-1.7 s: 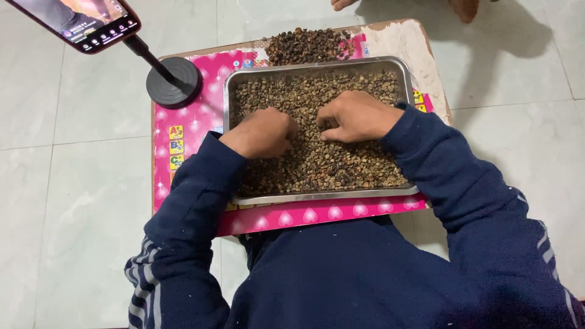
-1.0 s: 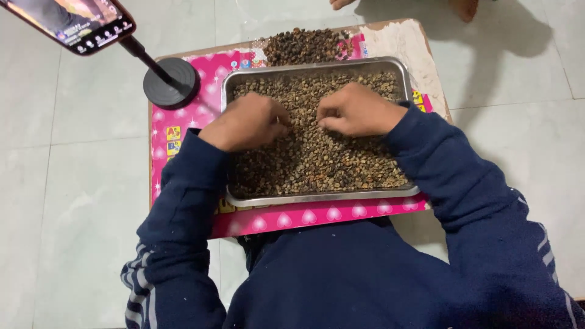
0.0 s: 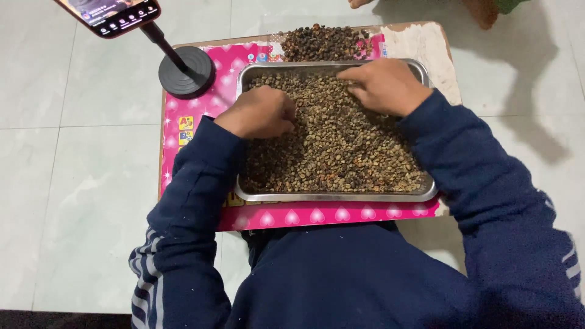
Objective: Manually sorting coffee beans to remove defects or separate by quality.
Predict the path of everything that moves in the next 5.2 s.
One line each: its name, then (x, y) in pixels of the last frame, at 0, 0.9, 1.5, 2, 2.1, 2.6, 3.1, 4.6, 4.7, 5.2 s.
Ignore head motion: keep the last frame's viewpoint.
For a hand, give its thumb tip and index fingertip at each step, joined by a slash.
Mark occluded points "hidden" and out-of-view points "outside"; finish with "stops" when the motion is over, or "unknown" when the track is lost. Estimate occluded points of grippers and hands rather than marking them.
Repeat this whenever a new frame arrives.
left hand: (285, 129)/(289, 121) (281, 118)/(284, 113) (290, 111)/(299, 108) (301, 112)/(301, 110) (302, 120)/(302, 119) (275, 132)/(271, 123) (283, 96)/(294, 90) (315, 24)/(317, 10) (307, 30)/(313, 22) (281, 115)/(290, 116)
right hand: (353, 86)/(340, 75) (348, 81)/(355, 86) (345, 101)/(335, 99) (335, 120)/(335, 116) (332, 116)/(332, 116) (333, 107)/(328, 108) (339, 102)/(328, 97) (349, 27)/(347, 15) (350, 27)/(344, 12) (335, 136)/(337, 115)

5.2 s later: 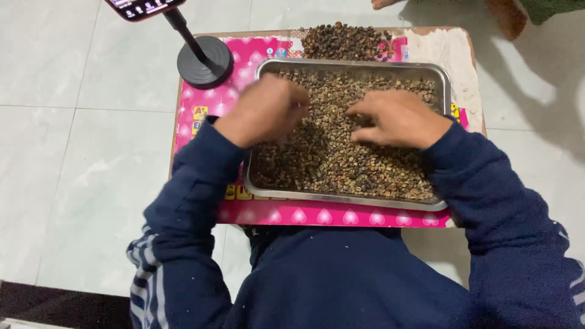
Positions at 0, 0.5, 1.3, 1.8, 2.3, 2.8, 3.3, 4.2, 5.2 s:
left hand: (297, 108)/(307, 109) outside outside outside outside outside outside outside outside

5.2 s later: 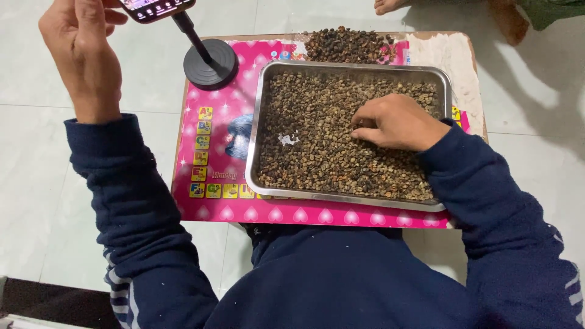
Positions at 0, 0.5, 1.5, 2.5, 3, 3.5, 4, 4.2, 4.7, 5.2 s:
left hand: outside (74, 2)/outside (330, 105)/(337, 105) (335, 105)/(341, 102) (337, 103)/(336, 102) (342, 103)/(339, 106) (346, 110)/(344, 109) (343, 107)/(340, 110) (348, 104)/(338, 112) (352, 54)/(349, 53)
right hand: (359, 132)/(359, 123) (360, 143)/(359, 136) (377, 107)/(372, 103) (370, 113)/(361, 104) (368, 109)/(361, 104) (360, 104)/(361, 107) (369, 112)/(366, 112) (370, 115)/(369, 117) (374, 115)/(375, 118) (379, 101)/(381, 102)

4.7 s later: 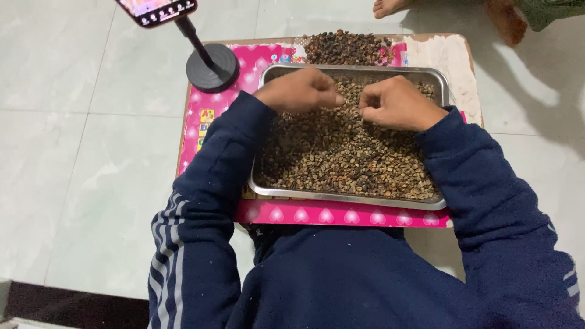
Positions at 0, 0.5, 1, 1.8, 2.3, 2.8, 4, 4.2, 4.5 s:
left hand: (340, 99)/(331, 108) (343, 49)/(341, 48) (315, 138)/(322, 141) (326, 186)/(334, 175) (306, 129)/(307, 127) (292, 95)/(301, 103) (297, 102)/(304, 98) (311, 119)/(318, 119) (308, 83)/(314, 93)
right hand: (367, 110)/(368, 113) (372, 96)/(374, 97) (358, 87)/(355, 86) (353, 145)/(341, 131) (355, 130)/(356, 127) (357, 111)/(349, 108) (365, 110)/(361, 107) (363, 108)/(354, 103) (362, 104)/(356, 91)

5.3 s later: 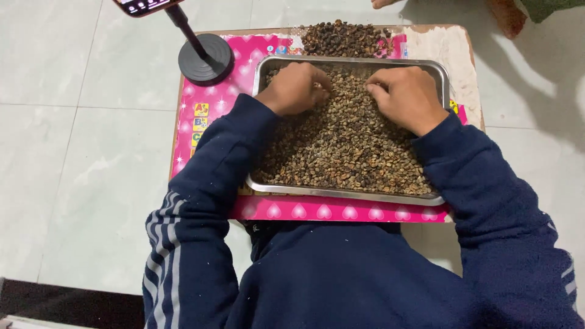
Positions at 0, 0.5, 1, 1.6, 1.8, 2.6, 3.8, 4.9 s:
left hand: (321, 98)/(329, 91) (330, 88)/(323, 92) (332, 103)/(312, 106) (353, 14)/(337, 9) (319, 72)/(312, 66) (306, 174)/(311, 157) (297, 71)/(293, 67) (318, 125)/(327, 129)
right hand: (375, 86)/(371, 84) (355, 96)/(354, 84) (362, 100)/(363, 99) (366, 89)/(364, 92) (376, 44)/(375, 44) (383, 171)/(384, 165) (388, 65)/(387, 59) (373, 116)/(367, 116)

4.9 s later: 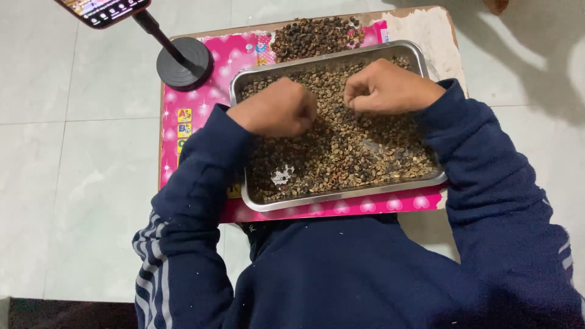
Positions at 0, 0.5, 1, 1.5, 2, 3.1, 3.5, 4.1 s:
left hand: (299, 122)/(309, 125) (300, 132)/(307, 131) (317, 134)/(319, 130) (322, 149)/(322, 143) (321, 146)/(320, 141) (300, 30)/(301, 27) (298, 136)/(300, 135) (313, 144)/(311, 143)
right hand: (355, 107)/(349, 108) (360, 100)/(351, 112) (352, 127)/(338, 120) (354, 156)/(363, 150) (348, 140)/(357, 145) (355, 36)/(341, 29) (347, 115)/(340, 111) (347, 128)/(346, 127)

